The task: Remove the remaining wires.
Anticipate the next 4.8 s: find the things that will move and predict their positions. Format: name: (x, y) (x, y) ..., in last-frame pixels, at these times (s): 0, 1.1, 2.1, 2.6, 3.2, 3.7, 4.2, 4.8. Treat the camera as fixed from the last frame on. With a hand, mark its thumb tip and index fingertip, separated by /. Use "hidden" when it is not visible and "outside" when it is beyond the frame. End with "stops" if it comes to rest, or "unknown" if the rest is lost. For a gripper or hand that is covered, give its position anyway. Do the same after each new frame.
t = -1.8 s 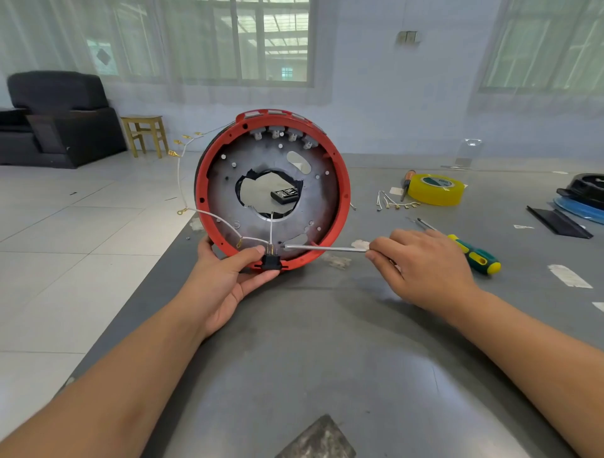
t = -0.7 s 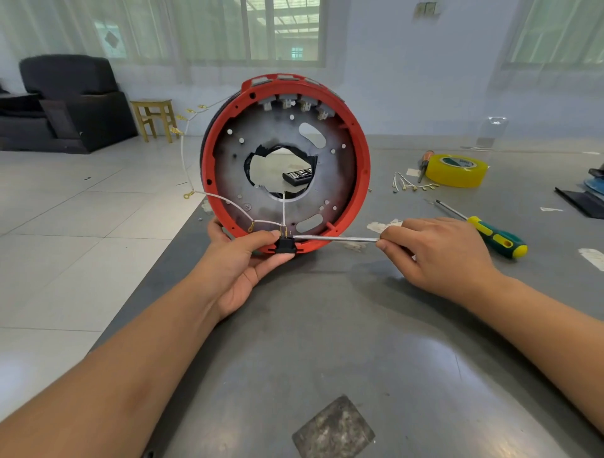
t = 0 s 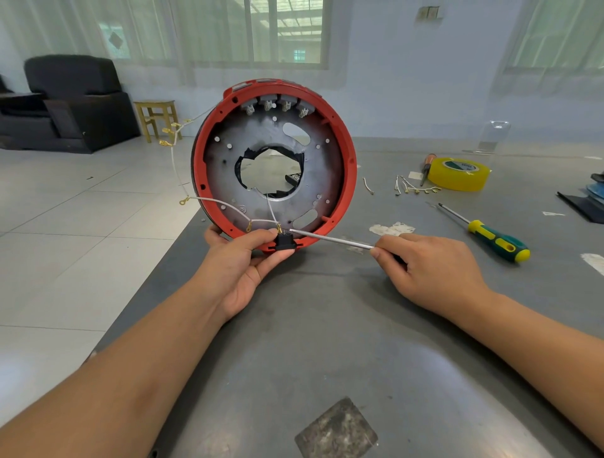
round red and black appliance base: (275, 166) (266, 170) (285, 167) (288, 167) (275, 167) (282, 160) (274, 159) (276, 160)
teal-handled screwdriver: (394, 253) (423, 240) (420, 247) stops
short white wire: (272, 212) (268, 209) (282, 208) (290, 204) (384, 174) (374, 177) hidden hidden
long white wire with brass terminals: (183, 193) (181, 188) (204, 181) (205, 183) (202, 176) (220, 171) (212, 172) (213, 172)
left hand: (277, 233)/(246, 217) (272, 229)/(237, 218) (280, 228)/(248, 210) (282, 229)/(248, 210) (280, 219)/(244, 209) (292, 209)/(257, 201) (286, 201)/(253, 198) (289, 202)/(256, 200)
right hand: (376, 248)/(381, 254) (411, 233)/(425, 241) (287, 224)/(285, 226) (291, 225)/(285, 231) (371, 199)/(369, 204) (379, 190)/(382, 190) (367, 185)/(370, 184) (348, 191)/(362, 183)

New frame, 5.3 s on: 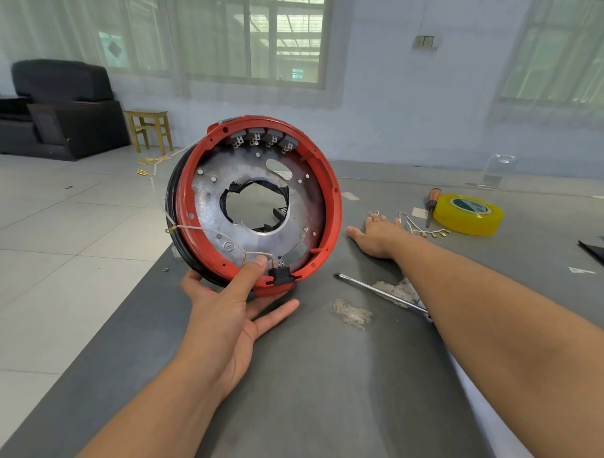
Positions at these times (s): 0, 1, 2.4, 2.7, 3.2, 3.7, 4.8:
round red and black appliance base: (254, 204) (248, 214) (321, 227) (332, 232) (340, 235) (330, 230) (326, 226)
teal-handled screwdriver: (422, 311) (434, 317) (440, 289) (441, 288) (448, 284) (443, 296) (442, 309)
long white wire with brass terminals: (170, 221) (150, 234) (213, 228) (222, 234) (233, 239) (218, 223) (214, 218)
left hand: (269, 261)/(228, 253) (254, 281)/(215, 263) (280, 320)/(242, 248) (283, 327)/(243, 246) (285, 331)/(238, 242) (280, 323)/(249, 245) (280, 318)/(246, 248)
right hand: (349, 229)/(371, 217) (405, 306)/(401, 303) (426, 292)/(402, 283) (425, 293)/(403, 283) (423, 298)/(403, 280) (419, 297)/(399, 288) (415, 306)/(394, 293)

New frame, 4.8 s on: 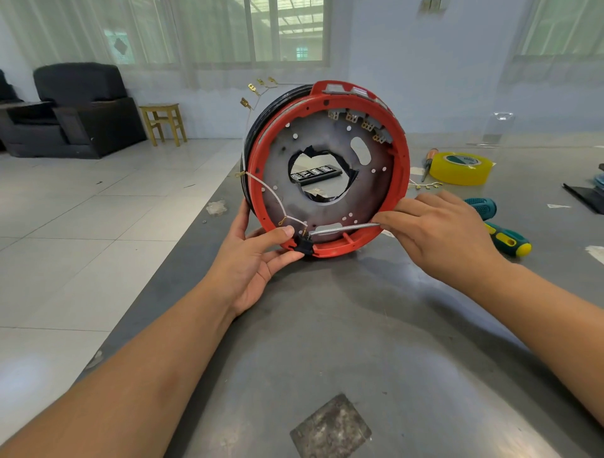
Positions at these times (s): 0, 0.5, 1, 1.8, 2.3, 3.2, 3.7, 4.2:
round red and black appliance base: (326, 170) (318, 168) (311, 166) (315, 170) (307, 170) (311, 178) (336, 219) (330, 226)
teal-handled screwdriver: (412, 219) (407, 224) (402, 235) (438, 256) (432, 256) (458, 259) stops
long white wire with brass terminals: (243, 168) (235, 166) (240, 200) (234, 241) (237, 240) (231, 248) (229, 270) (239, 272)
left hand: (295, 237)/(267, 193) (291, 233)/(265, 195) (289, 229)/(260, 193) (291, 233)/(258, 195) (288, 225)/(253, 199) (292, 226)/(269, 213) (273, 315)/(293, 241) (215, 310)/(237, 288)
right hand: (392, 219)/(379, 216) (385, 223)/(376, 217) (382, 232)/(375, 227) (421, 253)/(415, 256) (408, 258)/(403, 258) (335, 248)/(345, 239) (358, 242)/(361, 234) (352, 248)/(354, 239)

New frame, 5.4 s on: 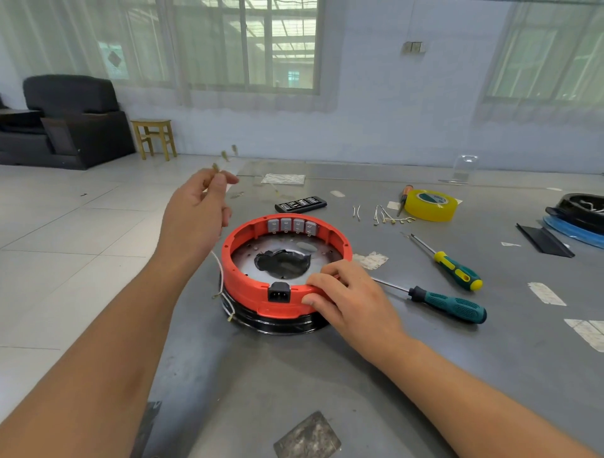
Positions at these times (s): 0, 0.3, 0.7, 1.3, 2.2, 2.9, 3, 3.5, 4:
round red and black appliance base: (285, 272) (269, 276) stops
long white wire with brass terminals: (215, 257) (242, 261) (272, 271) (297, 244) (328, 231) (333, 196) (344, 200) (352, 207) (349, 211)
left hand: (215, 174)/(235, 181) (287, 197)/(301, 210) (288, 217)/(299, 228) (274, 211)/(281, 207) (312, 217)/(318, 215) (297, 215)/(296, 213) (302, 216)/(301, 214) (298, 219)/(297, 221) (304, 229)/(300, 230)
right hand: (310, 290)/(313, 280) (290, 292)/(294, 281) (386, 272)/(384, 259) (376, 247)/(382, 263) (342, 237)/(341, 230) (338, 213)/(343, 221) (330, 213)/(326, 224) (334, 226)/(334, 229) (333, 229)/(334, 232)

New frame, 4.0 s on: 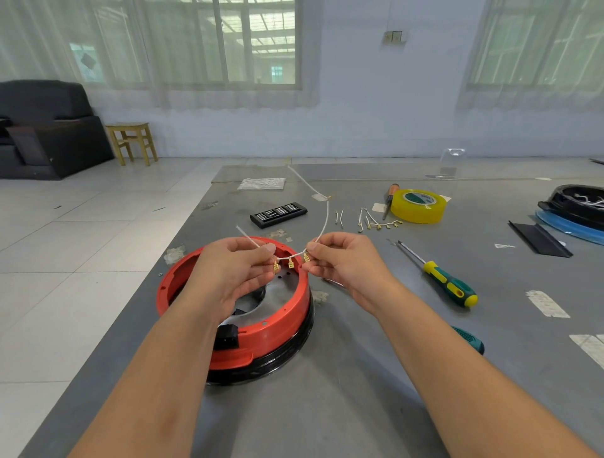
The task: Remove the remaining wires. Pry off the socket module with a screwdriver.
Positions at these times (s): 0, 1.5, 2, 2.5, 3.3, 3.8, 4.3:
long white wire with brass terminals: (322, 230) (380, 205) (387, 215) (387, 221) stops
left hand: (274, 250)/(269, 251) (315, 265)/(313, 251) (315, 265)/(313, 251) (310, 250)/(308, 240) (255, 349)/(245, 333) (233, 343)/(227, 329) (238, 337)/(235, 324)
right hand: (307, 248)/(308, 252) (385, 216)/(395, 214) (355, 231)/(365, 222) (327, 243)/(329, 223) (301, 284)/(302, 256) (310, 280)/(303, 256) (352, 294)/(348, 273)

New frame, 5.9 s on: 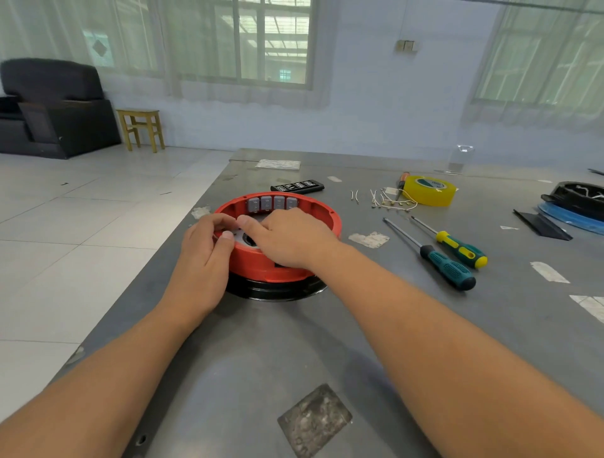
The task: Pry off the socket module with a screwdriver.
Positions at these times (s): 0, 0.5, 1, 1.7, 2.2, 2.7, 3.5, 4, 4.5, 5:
left hand: (225, 233)/(237, 221) (224, 231)/(240, 223) (224, 233)/(243, 220) (232, 230)/(253, 224) (306, 213)/(290, 247) (297, 212)/(285, 233) (292, 208)/(285, 216) (235, 222)/(252, 236) (224, 223)/(243, 219) (224, 224)/(244, 221)
right hand: (238, 213)/(271, 248) (229, 224)/(269, 249) (235, 222)/(268, 249) (321, 221)/(312, 242) (320, 218)/(315, 240) (316, 218)/(315, 246) (319, 219)/(314, 246) (310, 207)/(303, 228) (228, 214)/(250, 231) (233, 200)/(260, 239)

